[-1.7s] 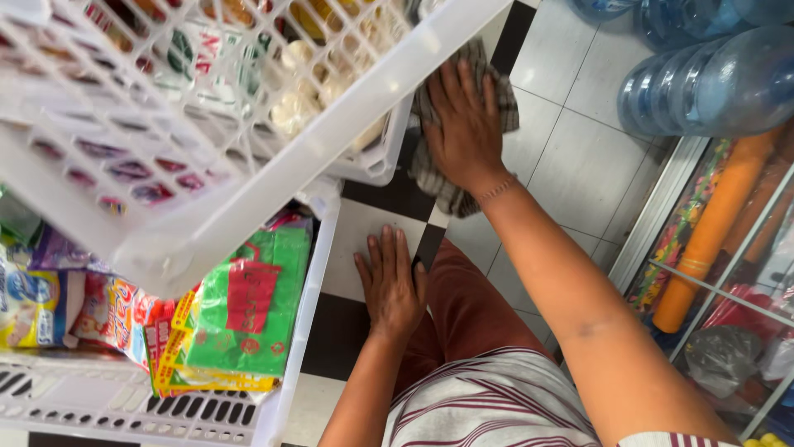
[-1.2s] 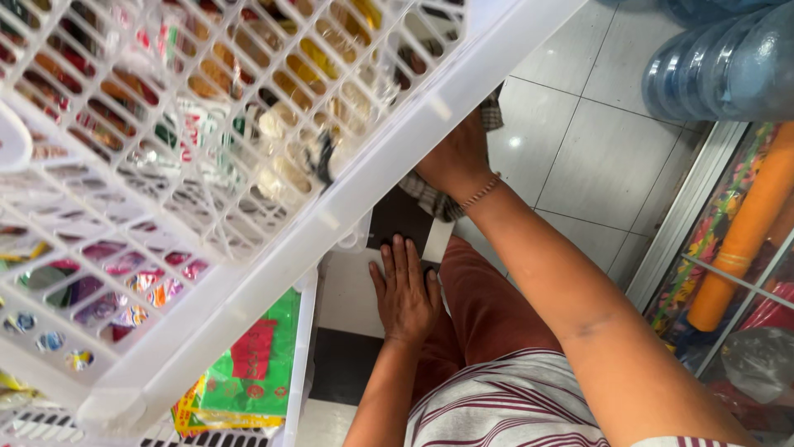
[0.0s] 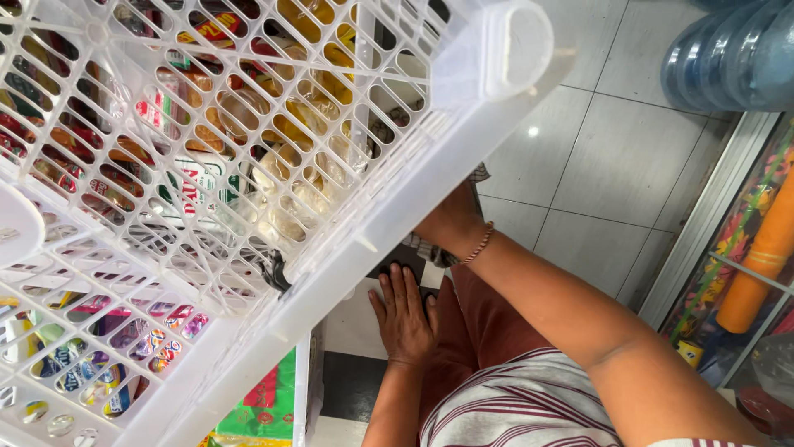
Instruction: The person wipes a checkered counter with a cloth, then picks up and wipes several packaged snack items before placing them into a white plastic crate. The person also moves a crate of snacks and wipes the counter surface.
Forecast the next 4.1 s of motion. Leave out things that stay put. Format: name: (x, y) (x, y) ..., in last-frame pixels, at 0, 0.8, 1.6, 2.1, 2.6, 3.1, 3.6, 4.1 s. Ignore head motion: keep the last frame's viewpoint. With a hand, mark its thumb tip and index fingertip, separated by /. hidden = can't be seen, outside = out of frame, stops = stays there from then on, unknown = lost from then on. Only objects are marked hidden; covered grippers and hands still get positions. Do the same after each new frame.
checked wiping cloth: (447, 223) hidden (431, 235) (414, 281) (398, 298) (394, 353) (508, 264) (474, 101)
left hand: (429, 299)/(404, 270) (427, 301)/(402, 273) (433, 338)/(414, 314) (420, 376)/(400, 354) (410, 392)/(391, 369) (396, 420)/(373, 402) outside/(359, 441) (308, 417)/(261, 415)
right hand: (394, 191)/(397, 172) (417, 102)/(423, 68) (408, 258)/(400, 220) (393, 299)/(382, 265) (380, 312)/(361, 284) (386, 370)/(364, 354) (498, 224)/(496, 203) outside

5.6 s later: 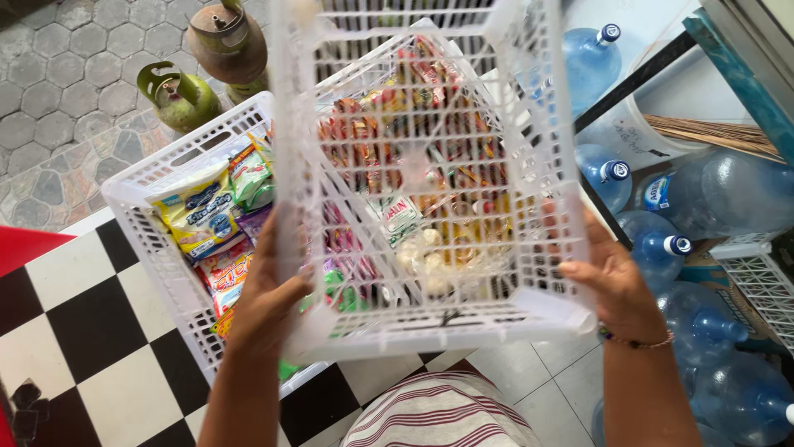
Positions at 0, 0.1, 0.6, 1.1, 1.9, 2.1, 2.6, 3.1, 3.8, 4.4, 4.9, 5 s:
empty white plastic crate: (424, 168) (395, 189) (217, 229) (208, 230) (245, 180) stops
white crate of snacks, seasonings and oil bottles: (416, 180) (416, 180) (416, 180) (416, 180) (427, 174) (428, 177) (427, 181) (433, 178) (459, 164) (459, 121) stops
left hand: (309, 289)/(286, 209) (269, 312)/(246, 230) (105, 380)/(86, 300) (101, 356)/(90, 301) (418, 393)/(423, 375) (422, 353)/(411, 339) (441, 314)/(413, 301) (444, 320)/(415, 305) (440, 293)/(409, 286) (373, 210)/(348, 194) (366, 212)/(341, 197) (390, 213)/(369, 199)
right hand: (561, 270)/(559, 199) (530, 281)/(527, 209) (367, 328)/(363, 249) (345, 333)/(347, 257) (515, 134)/(526, 106) (488, 123)/(494, 102) (482, 125)/(462, 94) (491, 126)/(468, 91) (515, 118)/(497, 89) (354, 61)/(335, 25) (359, 70)/(336, 34) (409, 61)/(388, 36)

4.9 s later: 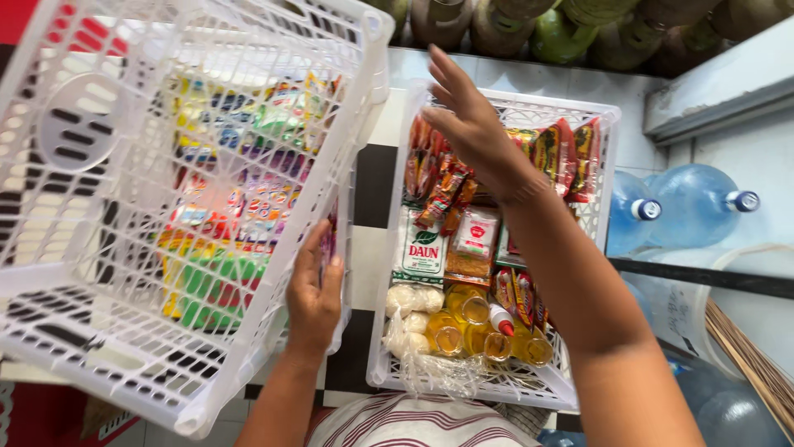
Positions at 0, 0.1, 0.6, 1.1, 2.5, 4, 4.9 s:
white crate of snacks, seasonings and oil bottles: (490, 246) (490, 246) (473, 251) (463, 248) (464, 244) (470, 404) outside
left hand: (335, 262)/(324, 227) (363, 271)/(358, 237) (388, 273)/(367, 233) (370, 275)/(367, 227) (365, 267)/(366, 205) (362, 335)/(411, 272) (268, 415)/(320, 345)
right hand: (429, 114)/(435, 56) (486, 144)/(488, 96) (581, 281)/(568, 246) (552, 298)/(558, 241) (556, 295)/(574, 226) outside outside

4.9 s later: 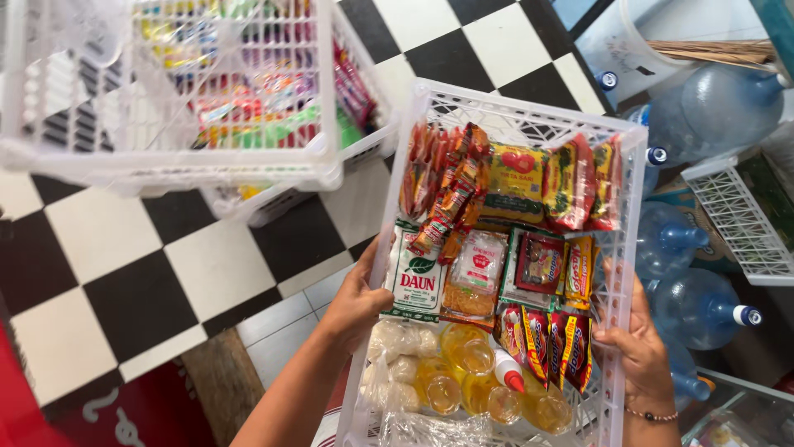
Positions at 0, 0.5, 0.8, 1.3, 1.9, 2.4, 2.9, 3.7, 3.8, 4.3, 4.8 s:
white crate of snacks, seasonings and oil bottles: (496, 279) (461, 332) (419, 356) (326, 372) (218, 390) (193, 345) (180, 312) (147, 279) (147, 274) (145, 277) (113, 277)
left hand: (391, 300)/(394, 235) (351, 355)/(358, 283) (313, 389)/(318, 311) (232, 437)/(223, 353) outside/(125, 432) outside/(106, 406) (122, 409)/(86, 354) (88, 354)/(73, 302) (85, 351)/(72, 299) (97, 349)/(76, 312) (8, 261)/outside
right hand: (601, 333)/(617, 265) (570, 404)/(593, 328) (537, 416)/(554, 336) (458, 393)/(459, 305) (346, 337)/(317, 270) (313, 279)/(277, 223) (307, 270)/(282, 208) (271, 263)/(255, 200) (271, 261)/(256, 199) (261, 265)/(251, 206) (302, 331)/(312, 303)

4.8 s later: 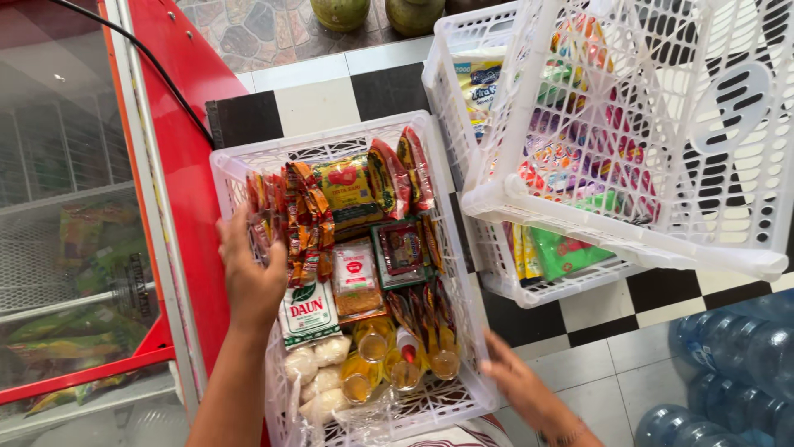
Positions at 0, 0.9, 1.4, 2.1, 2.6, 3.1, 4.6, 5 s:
white crate of snacks, seasonings and oil bottles: (354, 279) (349, 288) (348, 281) (329, 230) (325, 223) (321, 216) stops
left hand: (277, 246)/(244, 207) (301, 158)/(297, 145) (303, 151)/(298, 139) (281, 92)/(272, 80) (272, 88)/(265, 77) (248, 99)/(234, 60) (247, 89)/(245, 80) (241, 79)/(236, 37)
right hand: (485, 364)/(480, 332) (448, 428)/(444, 397) (449, 415)/(446, 396) (429, 362)/(434, 349) (427, 350)/(434, 343) (436, 378)/(430, 382) (409, 202)/(424, 177) (408, 198)/(423, 163)

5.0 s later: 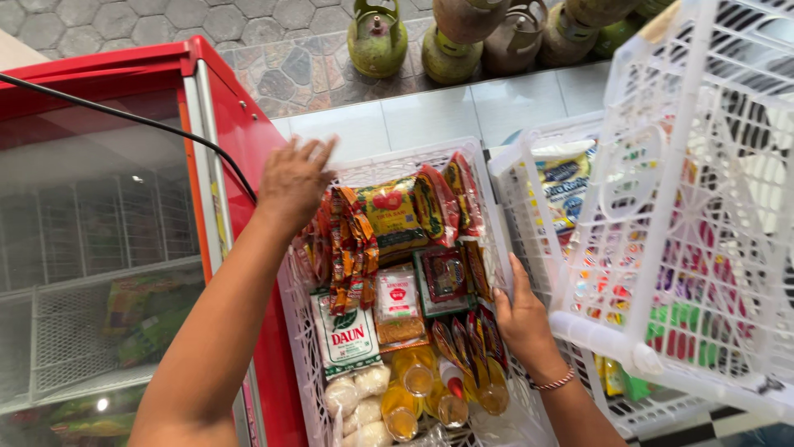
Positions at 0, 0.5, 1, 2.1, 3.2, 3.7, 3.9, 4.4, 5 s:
empty white plastic crate: (695, 211) (695, 211) (695, 211) (695, 211) (638, 157) (640, 170) (639, 165) outside (729, 173)
left hand: (337, 173)/(337, 134) (290, 241)/(259, 188) (287, 237)/(261, 182) (498, 438)/(496, 377) (587, 330)/(537, 270) (635, 379)/(605, 316) (718, 418)/(700, 353) (700, 401)/(692, 350) (657, 383)/(658, 340)
right hand: (498, 292)/(514, 256) (497, 283)/(509, 254) (500, 284)/(509, 256) (526, 398)/(529, 361) outside outside outside outside outside

